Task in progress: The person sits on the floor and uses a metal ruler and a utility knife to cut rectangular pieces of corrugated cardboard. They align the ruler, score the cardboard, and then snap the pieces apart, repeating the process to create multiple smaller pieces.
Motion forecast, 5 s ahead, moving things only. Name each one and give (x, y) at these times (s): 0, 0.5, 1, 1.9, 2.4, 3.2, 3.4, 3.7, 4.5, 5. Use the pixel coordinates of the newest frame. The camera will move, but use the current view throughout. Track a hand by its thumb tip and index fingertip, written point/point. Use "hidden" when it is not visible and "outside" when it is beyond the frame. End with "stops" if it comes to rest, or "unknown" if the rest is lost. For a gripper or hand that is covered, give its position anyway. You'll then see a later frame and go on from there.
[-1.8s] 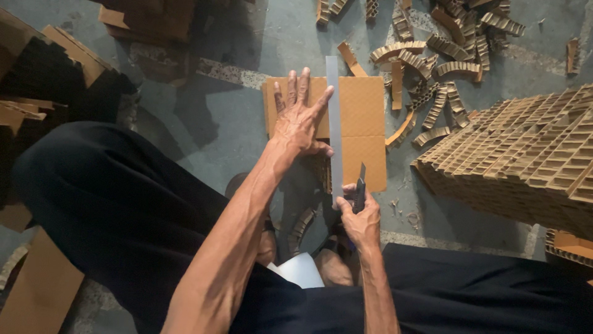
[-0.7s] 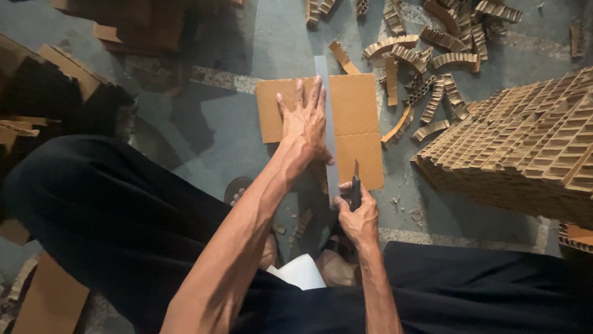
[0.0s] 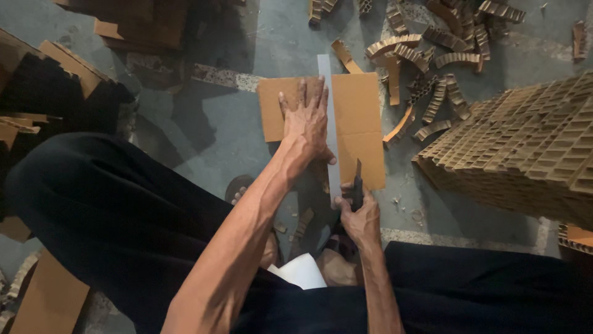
metal ruler: (330, 132) (330, 130) (331, 136) (329, 131) (329, 133) (330, 135) (329, 137) (329, 136) (345, 141) (355, 132)
black and blue utility knife: (358, 192) (359, 191) (352, 145) (343, 109) (345, 143) (351, 219) (355, 232) (348, 238) (378, 215) (374, 186)
left hand: (332, 167)/(322, 87) (331, 164)/(322, 85) (329, 164)/(323, 90) (327, 165)/(322, 91) (325, 164)/(322, 91) (328, 167)/(320, 92) (326, 168)/(319, 93) (326, 168)/(320, 93) (315, 163)/(312, 86) (307, 149)/(312, 83)
right hand: (340, 199)/(344, 188) (341, 197)/(344, 187) (348, 148)/(355, 131) (338, 100)/(338, 81) (343, 147)/(342, 128) (349, 225)/(348, 203) (350, 232)/(350, 210) (338, 244)/(349, 228) (358, 202)/(365, 211) (371, 176)/(381, 160)

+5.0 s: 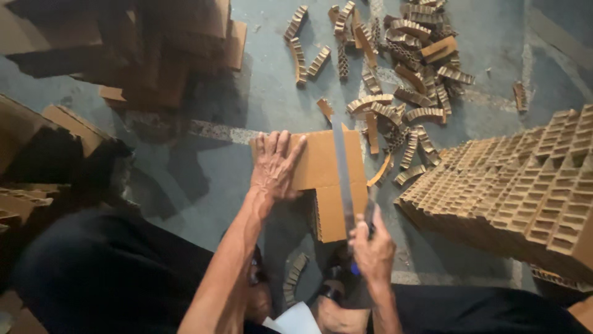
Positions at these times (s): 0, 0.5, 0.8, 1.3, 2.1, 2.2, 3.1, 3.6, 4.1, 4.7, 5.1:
black and blue utility knife: (364, 230) (330, 162) (330, 160) (330, 159) (339, 157) (340, 166) (348, 256) (344, 263) (339, 271) (334, 215) (321, 159)
right hand: (360, 221)/(368, 205) (325, 158)/(329, 143) (326, 157)/(329, 141) (328, 157)/(330, 139) (333, 151)/(326, 142) (334, 158)/(328, 148) (344, 255)/(343, 236) (340, 260)/(339, 241) (334, 263)/(336, 243) (333, 220)/(339, 202) (317, 157)/(322, 142)

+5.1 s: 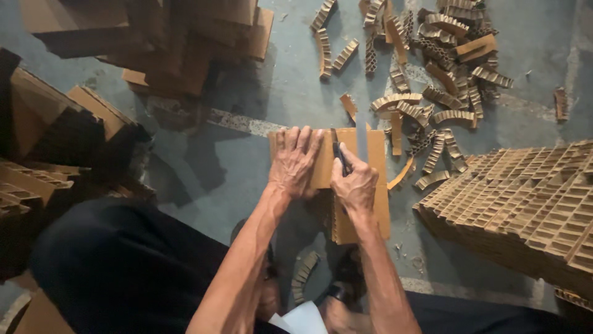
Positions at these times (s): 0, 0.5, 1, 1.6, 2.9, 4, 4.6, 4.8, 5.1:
metal ruler: (363, 181) (363, 181) (363, 181) (364, 188) (369, 181) (367, 185) (360, 184) (353, 182) (351, 181)
black and blue utility knife: (342, 161) (340, 155) (342, 200) (377, 255) (353, 172) (348, 219) (361, 217) stops
left hand: (309, 190)/(317, 131) (309, 181)/(316, 128) (311, 181)/(313, 126) (318, 199)/(314, 129) (312, 221)/(323, 189) (322, 257)/(326, 189) (344, 196)/(339, 138) stops
right hand: (338, 160)/(344, 144) (339, 155)/(340, 140) (343, 201)/(341, 187) (363, 243)/(370, 247) (351, 170)/(358, 155) (343, 220)/(343, 207) (352, 211)/(364, 202) (350, 211)/(361, 201) (349, 211)/(358, 201)

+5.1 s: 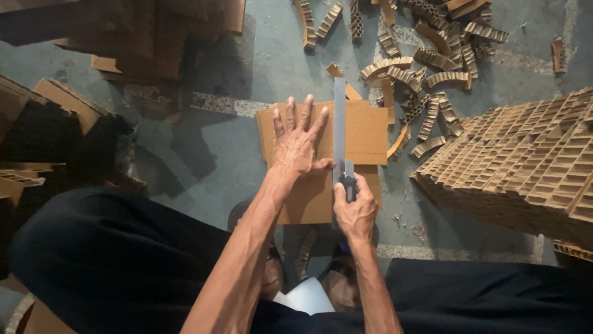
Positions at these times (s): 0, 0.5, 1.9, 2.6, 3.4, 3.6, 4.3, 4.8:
metal ruler: (339, 153) (339, 153) (338, 152) (333, 152) (337, 149) (336, 152) (338, 156) (369, 142)
black and blue utility knife: (349, 190) (349, 190) (347, 188) (353, 169) (352, 128) (351, 142) (358, 204) (371, 176)
left hand: (334, 169)/(326, 109) (333, 169)/(325, 109) (329, 169)/(335, 116) (329, 153)/(331, 110) (330, 147)/(336, 109) (333, 145)/(336, 108) (326, 186)/(326, 135) (312, 237)/(322, 158)
right hand: (339, 185)/(349, 173) (338, 185)/(348, 172) (337, 184)/(346, 171) (350, 170)/(361, 149) (349, 119)/(351, 102) (350, 138)/(349, 123) (342, 198)/(354, 193) (370, 164)/(378, 147)

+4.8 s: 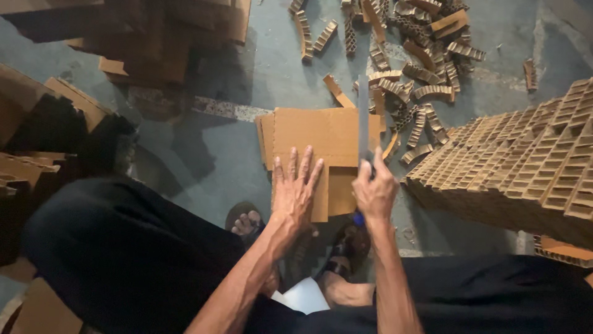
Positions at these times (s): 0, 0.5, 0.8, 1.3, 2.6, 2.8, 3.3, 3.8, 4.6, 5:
metal ruler: (363, 144) (360, 139) (359, 138) (358, 136) (353, 131) (355, 132) (360, 133) (366, 154) (361, 152) (361, 152)
black and blue utility knife: (366, 176) (346, 137) (344, 132) (344, 131) (334, 135) (335, 134) (339, 147) (371, 190) (365, 181) (365, 181)
L-shaped honeycomb cardboard piece: (318, 154) (318, 154) (318, 154) (318, 154) (318, 154) (318, 154) (318, 154) (318, 154) (304, 145) (324, 221)
left hand: (311, 235)/(320, 159) (314, 233)/(320, 158) (316, 234)/(320, 157) (317, 232)/(320, 156) (319, 231)/(319, 156) (318, 232)/(320, 156) (321, 229)/(321, 156) (326, 216)/(287, 160) (295, 204)/(288, 194) (300, 191)/(275, 167)
right hand: (365, 164)/(372, 149) (345, 128)/(351, 114) (344, 126)/(350, 113) (344, 124)/(350, 109) (335, 130)/(341, 116) (336, 131)/(341, 117) (334, 142)/(333, 133) (348, 189)/(370, 179) (361, 184)/(361, 168) (392, 228)/(379, 211)

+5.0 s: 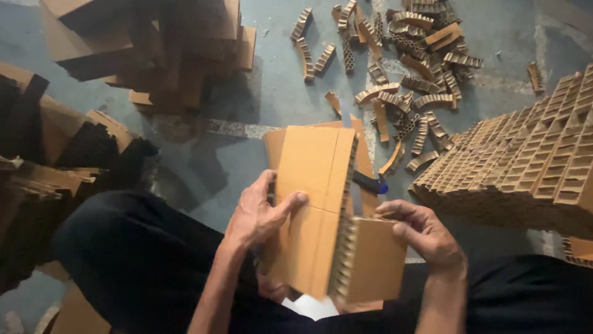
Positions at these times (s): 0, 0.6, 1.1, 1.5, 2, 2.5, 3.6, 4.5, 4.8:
L-shaped honeycomb cardboard piece: (329, 223) (327, 213) (330, 234) (368, 211) (369, 215) (369, 216) (353, 210) (362, 211) (357, 212)
narrow cardboard strip: hidden hidden hidden hidden (368, 223) (365, 212) (378, 177) (478, 131) hidden
left hand: (301, 193)/(280, 174) (316, 209)/(307, 194) (325, 228)/(321, 202) (338, 255)/(333, 204) (360, 261)/(355, 244) (358, 257)/(348, 243) (361, 248)/(362, 224) (350, 255)/(354, 233) (342, 253)/(338, 243)
right hand: (396, 226)/(382, 211) (387, 192)/(397, 163) (384, 212)/(341, 206) (369, 235)/(364, 207) (355, 228)/(358, 211) (352, 211)/(353, 202) (369, 202)/(369, 185) (429, 170)/(427, 171) (404, 207)/(412, 174)

